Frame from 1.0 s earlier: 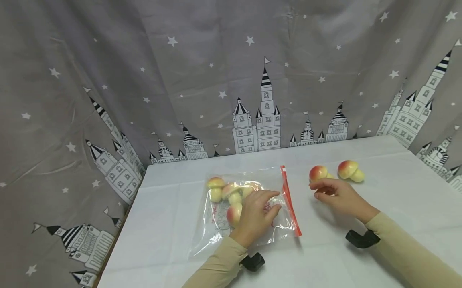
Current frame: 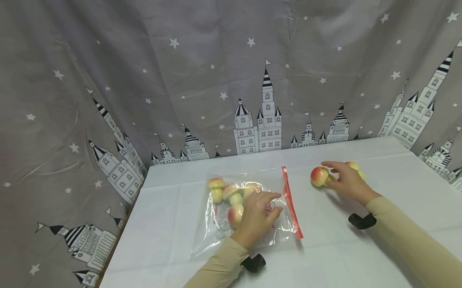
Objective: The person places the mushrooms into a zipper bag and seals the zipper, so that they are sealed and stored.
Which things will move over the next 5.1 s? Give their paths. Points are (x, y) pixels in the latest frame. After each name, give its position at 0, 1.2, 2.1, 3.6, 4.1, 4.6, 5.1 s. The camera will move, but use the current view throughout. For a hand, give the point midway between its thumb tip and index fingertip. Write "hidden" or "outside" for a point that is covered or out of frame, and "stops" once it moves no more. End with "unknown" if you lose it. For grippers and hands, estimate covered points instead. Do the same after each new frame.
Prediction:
red and yellow toy mushroom: (322, 177) (322, 178) (317, 180) (299, 194) (296, 198) (293, 201) (289, 204)
right hand: (315, 172) (314, 176) (311, 179) (291, 191) (286, 196) (284, 198) (278, 200)

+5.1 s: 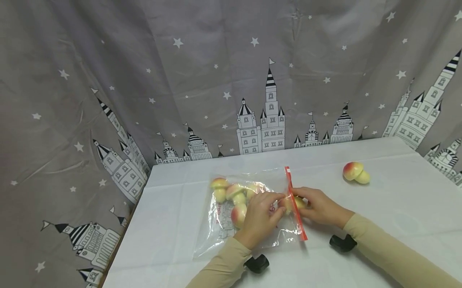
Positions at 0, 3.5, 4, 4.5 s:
red and yellow toy mushroom: (292, 204) hidden (244, 212) (244, 212)

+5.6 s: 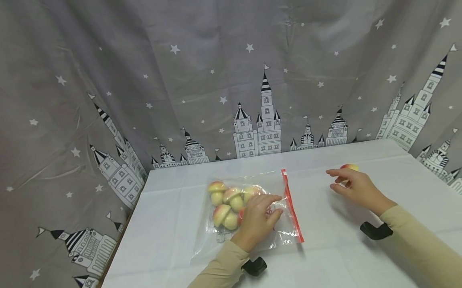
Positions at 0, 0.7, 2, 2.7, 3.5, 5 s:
red and yellow toy mushroom: (349, 170) (349, 170) (350, 175) (351, 175) (345, 176) (310, 190)
right hand: (320, 180) (344, 168) (343, 172) (343, 173) (337, 174) (303, 186)

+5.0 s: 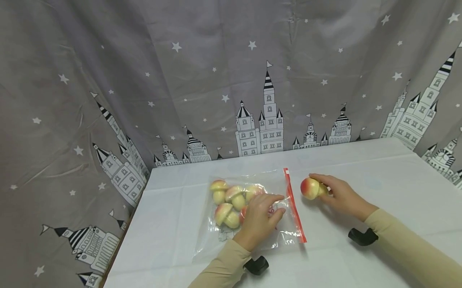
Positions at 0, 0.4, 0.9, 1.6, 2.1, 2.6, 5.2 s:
red and yellow toy mushroom: (313, 190) (308, 190) (302, 193) (299, 197) (296, 200) (291, 205) hidden
right hand: (306, 185) (302, 187) (295, 189) (289, 194) (287, 196) (281, 199) unknown

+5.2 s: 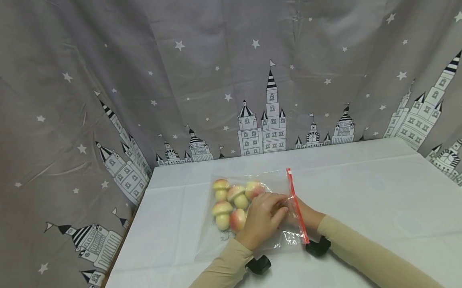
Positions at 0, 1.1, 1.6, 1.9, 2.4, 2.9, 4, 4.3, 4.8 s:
left hand: (278, 202) (278, 202) (278, 202) (278, 202) (279, 204) (282, 208) (284, 189) (282, 183) (278, 182)

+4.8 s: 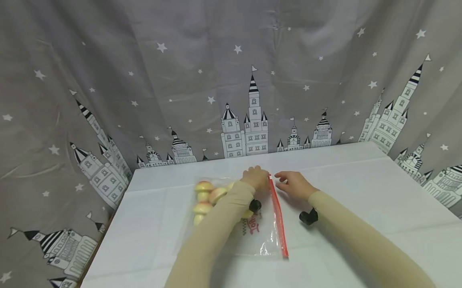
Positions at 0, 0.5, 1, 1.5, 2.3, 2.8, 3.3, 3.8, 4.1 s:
right hand: (267, 180) (263, 179) (262, 179) (261, 179) (262, 180) (262, 183) (263, 185) stops

